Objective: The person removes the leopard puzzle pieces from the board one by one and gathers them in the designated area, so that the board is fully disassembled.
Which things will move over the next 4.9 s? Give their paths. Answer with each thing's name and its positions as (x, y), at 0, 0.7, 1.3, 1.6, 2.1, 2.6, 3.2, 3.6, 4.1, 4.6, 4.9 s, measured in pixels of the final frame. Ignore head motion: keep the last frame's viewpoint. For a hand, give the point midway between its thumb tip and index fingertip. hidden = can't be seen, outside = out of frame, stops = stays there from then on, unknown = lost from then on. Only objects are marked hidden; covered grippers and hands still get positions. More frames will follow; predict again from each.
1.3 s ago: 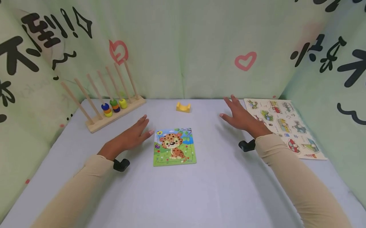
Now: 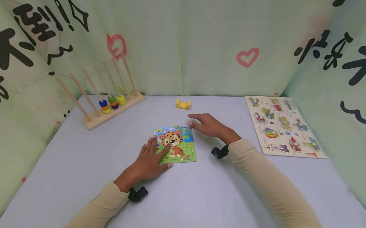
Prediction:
right hand: (193, 120) (180, 126) (172, 128) (168, 128) (167, 128) stops

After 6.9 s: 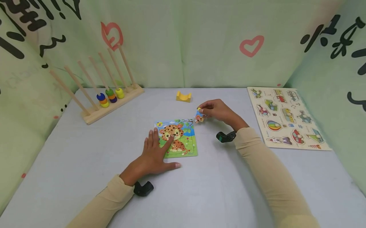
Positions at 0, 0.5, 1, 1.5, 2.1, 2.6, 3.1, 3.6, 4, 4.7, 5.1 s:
blue puzzle piece with yellow logo and leopard ear: (200, 115) (214, 117) (218, 120) stops
right hand: (204, 110) (217, 112) (220, 114) (203, 111) (186, 116) (178, 118) (174, 119) (172, 123) (172, 124) stops

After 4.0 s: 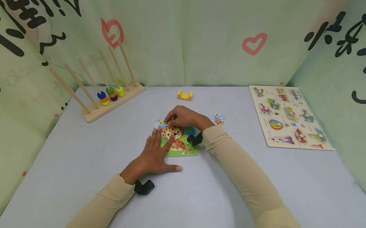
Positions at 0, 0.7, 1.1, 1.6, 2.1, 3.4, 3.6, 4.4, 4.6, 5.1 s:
puzzle piece with spotted leopard forehead: (174, 127) (174, 127) (174, 127) (174, 127) (173, 129) (179, 124) (185, 122) (214, 120) (221, 121) (233, 122)
right hand: (172, 123) (172, 123) (171, 124) (173, 125) (172, 125) (180, 120) (186, 118) (213, 116) (219, 117) (230, 117)

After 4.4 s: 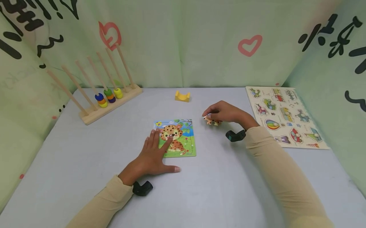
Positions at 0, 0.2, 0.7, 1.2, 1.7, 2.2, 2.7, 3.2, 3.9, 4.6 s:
puzzle piece with spotted leopard forehead: (212, 120) (219, 122) (230, 122) (232, 122) stops
right hand: (210, 117) (216, 118) (228, 117) (230, 119) (231, 117) (229, 111) (222, 109) (209, 111) (190, 120) (185, 122)

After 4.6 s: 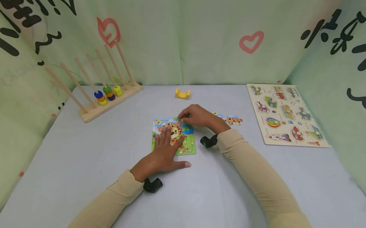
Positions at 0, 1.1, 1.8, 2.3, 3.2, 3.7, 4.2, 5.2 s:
blue puzzle piece with green leaves: (186, 127) (185, 125) (185, 124) (187, 123) (228, 121) (245, 123) (249, 123) (250, 124)
right hand: (185, 120) (185, 118) (186, 119) (189, 117) (227, 114) (246, 117) (250, 117) (250, 115)

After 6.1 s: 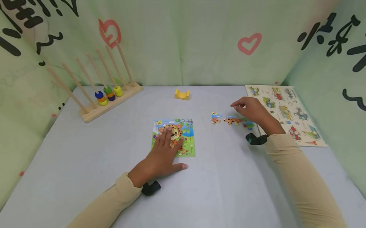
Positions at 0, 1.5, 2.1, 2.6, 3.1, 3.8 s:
left hand: (189, 150) (180, 154) stops
right hand: (237, 107) (173, 125) (166, 126) (165, 129) stops

